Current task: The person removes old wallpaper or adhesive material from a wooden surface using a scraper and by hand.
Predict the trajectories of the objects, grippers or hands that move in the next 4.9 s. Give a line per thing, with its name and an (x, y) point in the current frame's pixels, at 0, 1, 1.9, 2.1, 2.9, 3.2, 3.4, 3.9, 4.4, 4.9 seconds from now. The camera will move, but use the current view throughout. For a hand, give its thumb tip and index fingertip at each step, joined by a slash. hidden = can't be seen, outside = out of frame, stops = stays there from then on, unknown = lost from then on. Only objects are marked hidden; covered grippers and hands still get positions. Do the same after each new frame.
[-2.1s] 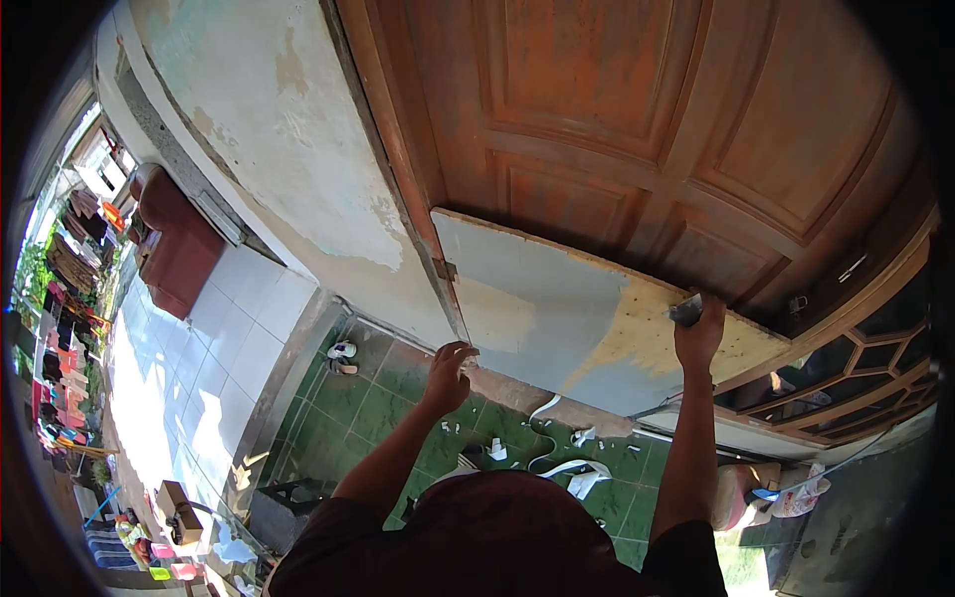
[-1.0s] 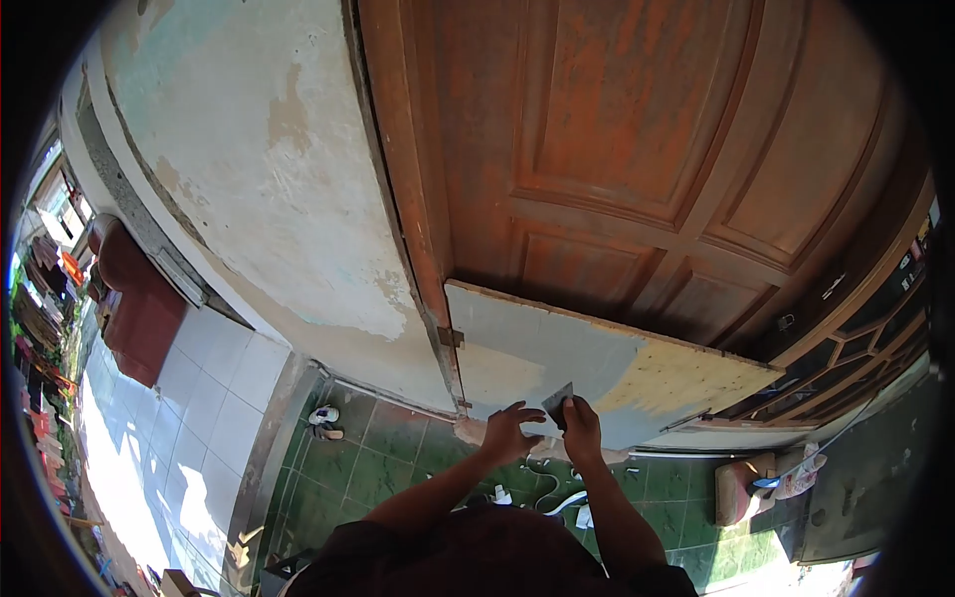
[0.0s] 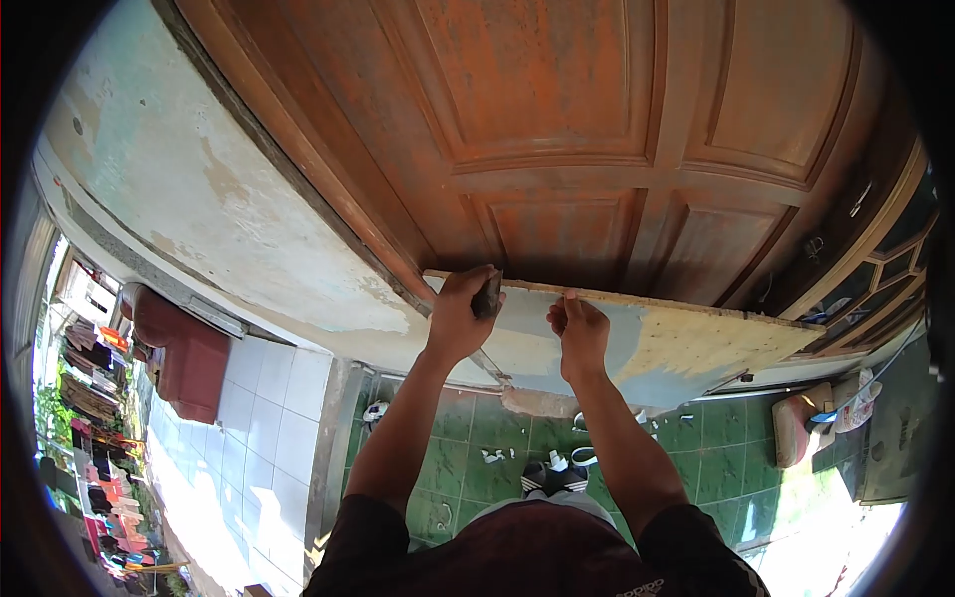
metal scraper with wooden handle: (486, 297) (503, 273) (506, 272) (506, 273) (625, 348) (675, 320) stops
short gray wallpaper strip: (567, 298) (567, 335) (589, 327) (591, 327) hidden hidden hidden hidden hidden hidden
left hand: (499, 295)/(492, 271) (518, 289)/(505, 256) (514, 286)/(505, 261) (515, 287)/(505, 263) (575, 334)/(571, 294) (629, 311)/(632, 282) (646, 319)/(632, 297) (646, 321)/(626, 301) (641, 319)/(631, 292) (631, 317)/(637, 293)
right hand: (571, 288)/(555, 308) (568, 350)/(558, 359) (574, 300)/(587, 308) (579, 301)/(588, 307) (631, 362)/(632, 361) (668, 323)/(684, 330) (661, 319)/(680, 327) (657, 316)/(678, 322) (652, 314)/(679, 316) (649, 310)/(678, 323)

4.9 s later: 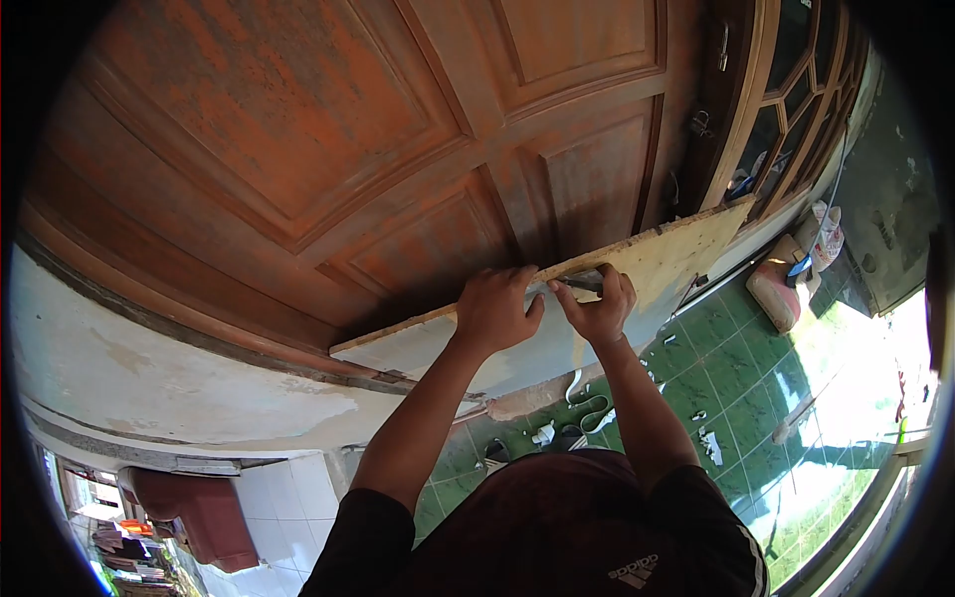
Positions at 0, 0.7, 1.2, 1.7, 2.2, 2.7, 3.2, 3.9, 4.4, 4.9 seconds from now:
metal scraper with wooden handle: (580, 279) (594, 290) (621, 258) (620, 248) (619, 241) (620, 241) (618, 236) (616, 232) (615, 222) (610, 212)
long narrow wallpaper strip: hidden hidden hidden (530, 290) (536, 293) (551, 304) (549, 319) (554, 337) (557, 356) (567, 377)
left hand: (538, 297)/(532, 270) (543, 291)/(554, 272) (540, 290)/(545, 286) (533, 320)/(537, 313) (552, 295)/(548, 305) (545, 309)/(550, 319) (544, 339)/(549, 348) (550, 374)/(556, 384) (557, 405)/(564, 414) (575, 433)/(583, 440)
right hand: (552, 281)/(590, 277) (562, 294)/(600, 279) (592, 252)/(618, 230) (591, 246)/(614, 228) (587, 240)/(610, 221) (587, 241)/(609, 221) (585, 235)/(607, 218) (584, 232)/(603, 211) (585, 229)/(603, 206) (577, 226)/(608, 206)

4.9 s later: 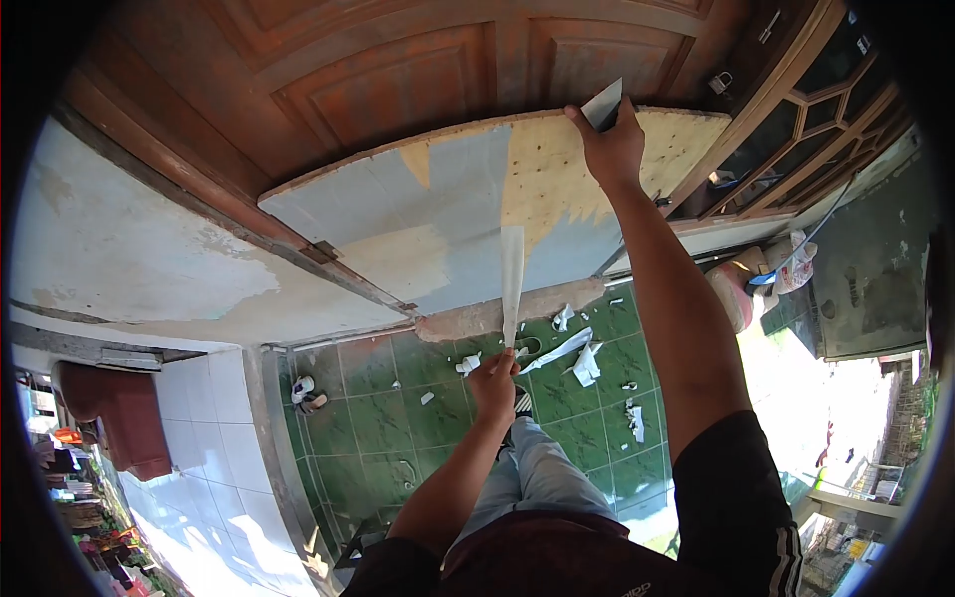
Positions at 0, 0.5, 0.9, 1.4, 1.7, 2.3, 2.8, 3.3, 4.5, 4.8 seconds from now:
metal scraper with wooden handle: (603, 107) (597, 103) (592, 104) (585, 108) (586, 112) (600, 120) (603, 119) (592, 111) (544, 144) (543, 144)
long narrow wallpaper strip: (512, 284) (524, 317) (560, 427) (607, 375) (615, 344) hidden hidden hidden hidden hidden
left hand: (509, 349)/(516, 360) (533, 395)/(540, 401) (561, 477)/(552, 478) (597, 389)/(595, 389) (624, 371)/(626, 371) (621, 342)/(623, 344) (631, 336)/(632, 327) (497, 196)/(505, 167) (504, 144)/(483, 133) (506, 147)/(483, 134)
right hand: (564, 109)/(601, 104) (560, 110)/(599, 103) (558, 112)/(596, 104) (569, 122)/(598, 92) (568, 117)/(596, 100) (565, 115)/(590, 101) (566, 116)/(592, 101) (549, 125)/(589, 92) (513, 142)/(551, 138) (512, 142)/(549, 140)

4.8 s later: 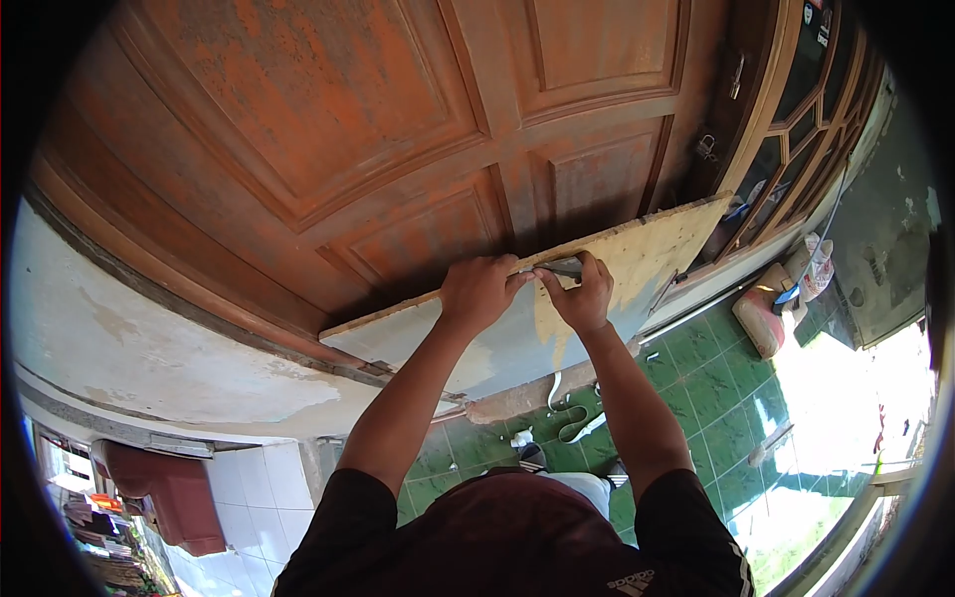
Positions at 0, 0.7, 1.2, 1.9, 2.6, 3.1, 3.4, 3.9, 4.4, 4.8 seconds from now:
metal scraper with wooden handle: (563, 267) (616, 252) (602, 245) (601, 246) (602, 246) (596, 234) (598, 232) (572, 268) (564, 268) (562, 269)
small wallpaper scrap: hidden hidden hidden (527, 272) (522, 277) (537, 373) hidden hidden hidden hidden
left hand: (532, 278)/(510, 266) (519, 273)/(528, 265) (522, 280)/(529, 267) (526, 292)/(528, 283) (525, 278)/(525, 285) (541, 372)/(537, 372) (576, 368)/(576, 366) (531, 303)/(520, 296) (536, 274)/(514, 256) (535, 273)/(513, 257)
right hand: (536, 271)/(567, 262) (585, 237)/(616, 221) (584, 235)/(609, 236) (590, 240)/(610, 239) (586, 238)/(611, 238) (578, 230)/(604, 229) (574, 235)/(601, 224) (552, 270)/(574, 271) (542, 270)/(568, 265) (539, 271)/(566, 266)

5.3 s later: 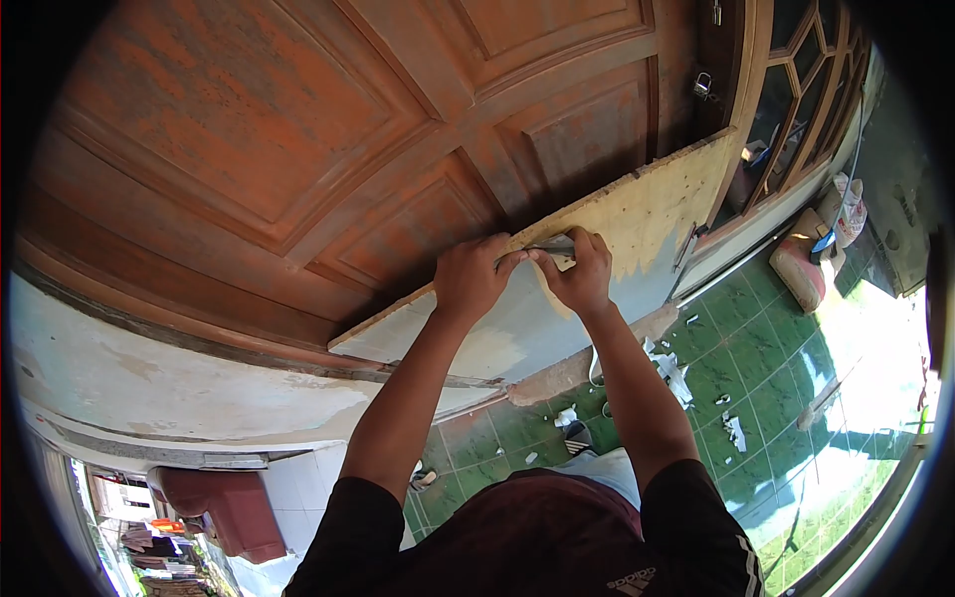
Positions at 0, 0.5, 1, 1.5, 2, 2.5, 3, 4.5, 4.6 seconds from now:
metal scraper with wooden handle: (554, 245) (602, 199) (597, 201) (597, 202) (589, 189) (595, 176) stops
wide wallpaper strip: hidden hidden hidden hidden (519, 253) (512, 256) (512, 262) (498, 290) (501, 294)
left hand: (527, 254)/(502, 238) (512, 256)/(525, 248) (514, 258)/(521, 242) (527, 287)/(524, 279) (517, 250)/(516, 258) (519, 269)/(522, 268) (514, 262)/(521, 278) (519, 302)/(537, 312) (524, 307)/(541, 316)
right hand: (529, 252)/(561, 241) (578, 213)/(605, 180) (588, 217)/(610, 187) (585, 219)/(605, 191) (582, 211)/(607, 184) (576, 206)/(600, 189) stops

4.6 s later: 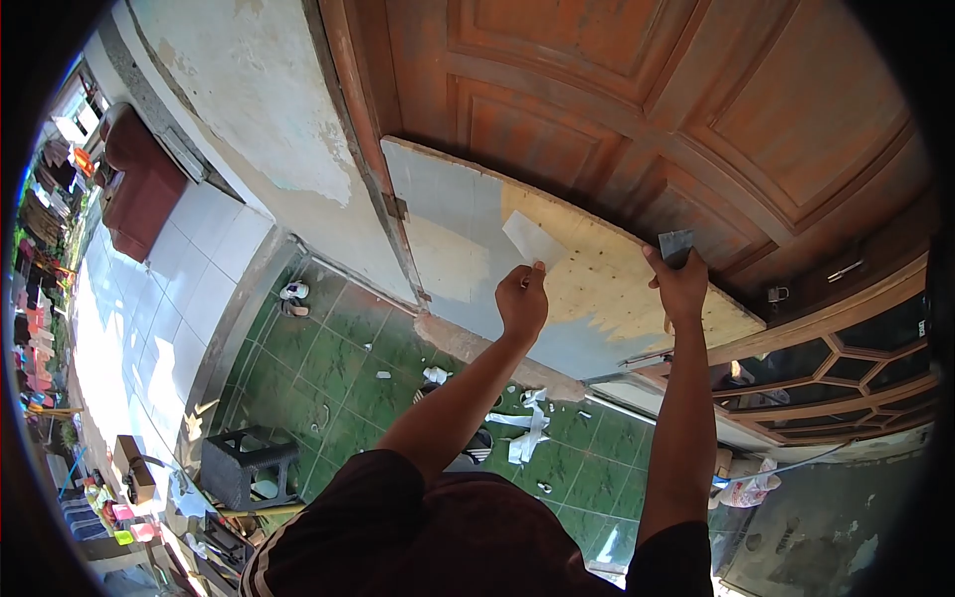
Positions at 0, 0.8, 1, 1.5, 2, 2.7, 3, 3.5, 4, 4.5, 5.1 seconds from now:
metal scraper with wooden handle: (676, 248) (676, 247) (676, 247) (675, 247) (675, 249) (569, 278) (563, 273) (564, 275) (556, 277) (572, 287) (589, 277)
wide wallpaper strip: (533, 240) (527, 263) (523, 272) (518, 285) (516, 296) (511, 275) (516, 271) (514, 269) (517, 270) (514, 263) (516, 275)
left hand: (539, 264)/(540, 282) (528, 298)/(531, 312) (521, 311)/(524, 327) (511, 333)/(515, 348) (509, 351)/(508, 363) (495, 319)/(486, 309) (520, 276)/(496, 257) (521, 273)/(496, 247) (527, 274)/(517, 257) (543, 268)/(539, 272) (532, 302)/(530, 302)
right hand: (645, 246)/(666, 260) (646, 246)/(666, 257) (644, 246)/(665, 258) (645, 246)/(664, 261) (644, 248)/(665, 262) (561, 277)/(577, 281) (557, 272)/(573, 276) (558, 274)/(573, 274) (556, 280)/(569, 284) (566, 284)/(577, 285) (575, 277)/(587, 276)

